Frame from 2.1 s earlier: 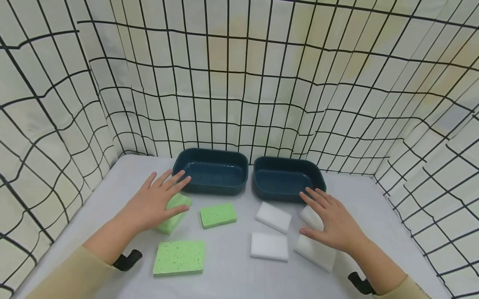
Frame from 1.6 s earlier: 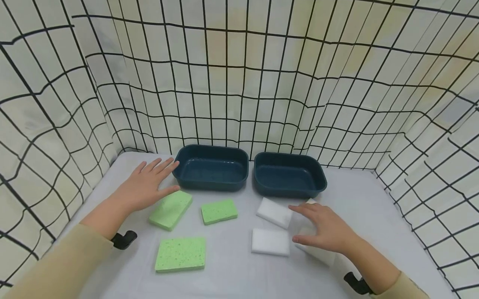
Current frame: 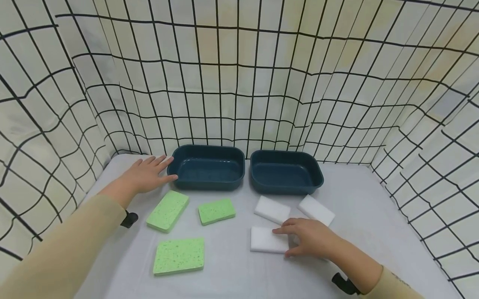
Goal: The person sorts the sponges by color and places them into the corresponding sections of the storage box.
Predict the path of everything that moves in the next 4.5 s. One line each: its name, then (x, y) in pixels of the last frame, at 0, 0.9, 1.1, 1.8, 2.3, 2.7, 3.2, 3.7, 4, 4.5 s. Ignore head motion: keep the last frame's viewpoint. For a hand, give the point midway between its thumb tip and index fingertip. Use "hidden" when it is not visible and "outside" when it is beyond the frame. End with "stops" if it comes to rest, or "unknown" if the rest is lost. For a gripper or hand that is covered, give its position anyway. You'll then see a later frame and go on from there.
white sponge: (269, 239) (271, 231) (269, 221) (254, 188) (234, 169) (218, 163) (205, 173) (198, 173) stops
right hand: (269, 243) (272, 233) (271, 225) (257, 194) (236, 171) (218, 163) (204, 171) (197, 171) (197, 170) (198, 167)

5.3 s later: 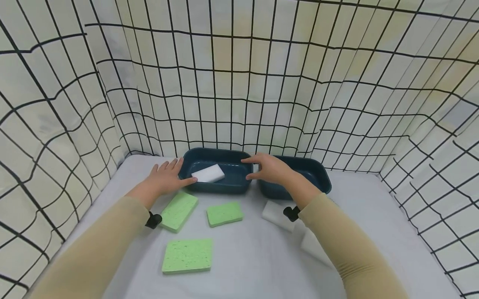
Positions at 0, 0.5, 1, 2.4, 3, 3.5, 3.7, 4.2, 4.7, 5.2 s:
white sponge: (322, 218) (322, 218) (322, 218) (328, 214) (331, 214) (305, 198) (286, 188) (252, 171) (238, 170) (235, 176)
right hand: (234, 170) (271, 186) (312, 211) (323, 219) (327, 220) (304, 203) (285, 192) (250, 173) (236, 170) (232, 175)

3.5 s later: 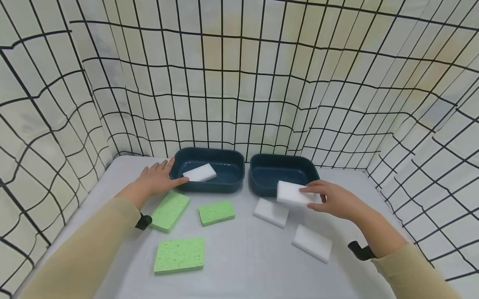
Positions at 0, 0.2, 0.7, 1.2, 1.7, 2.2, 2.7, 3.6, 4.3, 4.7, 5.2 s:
white sponge: (295, 194) (277, 185) (243, 169) (230, 169) (226, 175) (222, 174) stops
right hand: (294, 200) (276, 189) (242, 171) (228, 169) (224, 174) (219, 175) (215, 174) (236, 176) (264, 198) (271, 207) (269, 217)

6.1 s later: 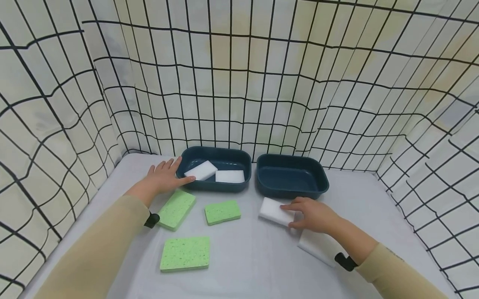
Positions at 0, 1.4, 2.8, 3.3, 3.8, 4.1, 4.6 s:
white sponge: (277, 213) (233, 167) (197, 168) stops
right hand: (276, 217) (233, 171) (193, 170) (198, 165) (213, 166) (229, 174) (259, 192)

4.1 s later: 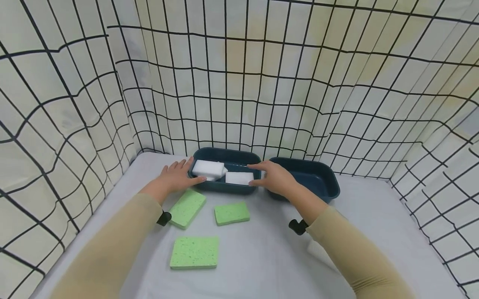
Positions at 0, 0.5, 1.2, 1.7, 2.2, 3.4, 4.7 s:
white sponge: (319, 253) (319, 253) (319, 253) (331, 250) (331, 251) (295, 199) (239, 170)
right hand: (239, 175) (268, 194) (312, 236) (322, 254) (322, 255) (293, 204) (237, 171)

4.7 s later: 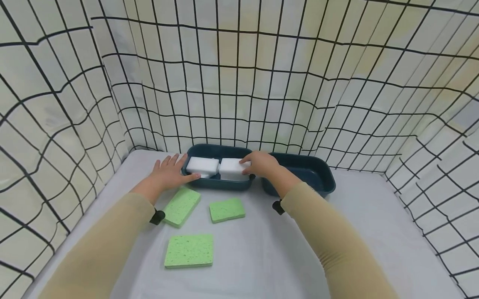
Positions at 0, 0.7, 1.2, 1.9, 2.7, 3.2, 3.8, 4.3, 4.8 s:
right hand: (232, 168) (232, 167) (240, 164) (283, 168) (317, 176) (317, 179) stops

